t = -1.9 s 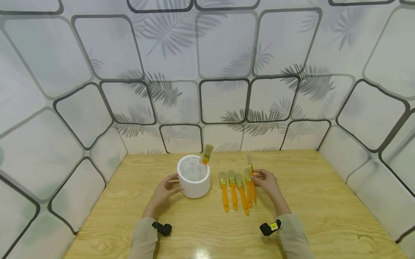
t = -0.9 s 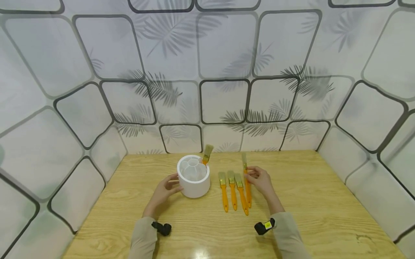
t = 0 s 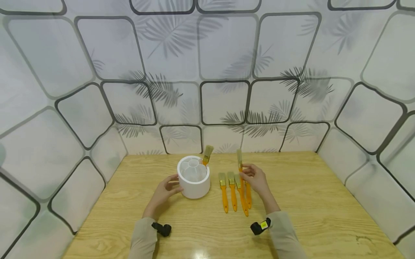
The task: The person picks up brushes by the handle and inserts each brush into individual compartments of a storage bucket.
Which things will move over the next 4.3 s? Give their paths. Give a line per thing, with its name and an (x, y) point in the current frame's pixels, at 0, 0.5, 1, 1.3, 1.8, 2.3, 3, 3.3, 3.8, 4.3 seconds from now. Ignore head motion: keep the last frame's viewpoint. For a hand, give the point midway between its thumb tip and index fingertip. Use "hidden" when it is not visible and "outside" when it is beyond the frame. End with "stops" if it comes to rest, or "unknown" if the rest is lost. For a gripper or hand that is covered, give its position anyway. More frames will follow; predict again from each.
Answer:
orange-handled paint brush: (241, 173) (238, 172) (235, 170) (234, 169) (231, 168) (228, 167) (224, 166) (221, 166) (219, 164) (217, 160)
right hand: (240, 169) (237, 169) (235, 167) (233, 167) (231, 166) (227, 165) (223, 164) (221, 163) (219, 162) (217, 160)

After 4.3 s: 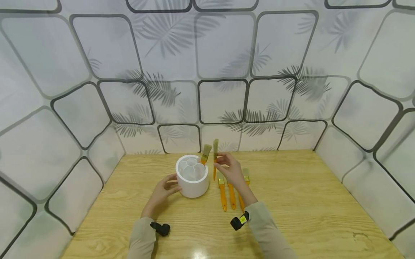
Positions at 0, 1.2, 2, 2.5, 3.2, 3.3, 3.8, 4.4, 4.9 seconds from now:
orange-handled paint brush: (215, 159) (210, 155) (205, 155) (202, 158) (196, 171) stops
right hand: (215, 159) (210, 156) (205, 155) (203, 158) (201, 160) (201, 160) (204, 162) (207, 162) (209, 163)

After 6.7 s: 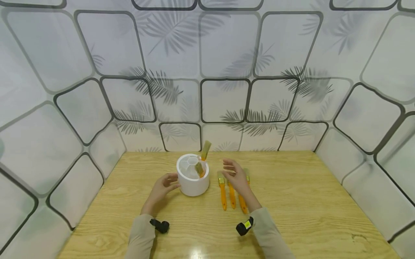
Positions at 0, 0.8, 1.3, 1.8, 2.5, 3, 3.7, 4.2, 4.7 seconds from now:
right hand: (222, 165) (230, 168) (234, 169) (239, 170) (244, 173) (245, 173) (248, 177) (247, 179) (247, 181)

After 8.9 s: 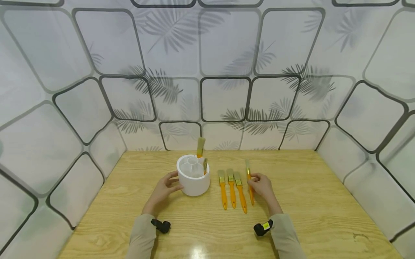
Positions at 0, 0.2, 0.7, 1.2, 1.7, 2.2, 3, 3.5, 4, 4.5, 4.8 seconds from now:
orange-handled paint brush: (250, 183) (250, 181) (248, 178) (246, 177) (245, 174) (243, 171) (239, 167) (236, 164) (234, 162) (231, 161) (229, 161)
right hand: (249, 178) (249, 178) (248, 175) (245, 173) (244, 172) (242, 169) (239, 165) (236, 163) (233, 162) (230, 161) (229, 161)

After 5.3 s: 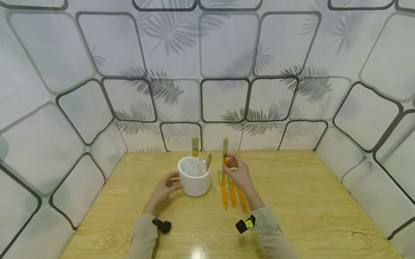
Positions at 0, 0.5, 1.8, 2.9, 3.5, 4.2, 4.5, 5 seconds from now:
orange-handled paint brush: (224, 160) (221, 160) (213, 156) (209, 157) (206, 160) (204, 161) (203, 163) (200, 170)
right hand: (223, 161) (220, 160) (212, 158) (207, 159) (205, 162) stops

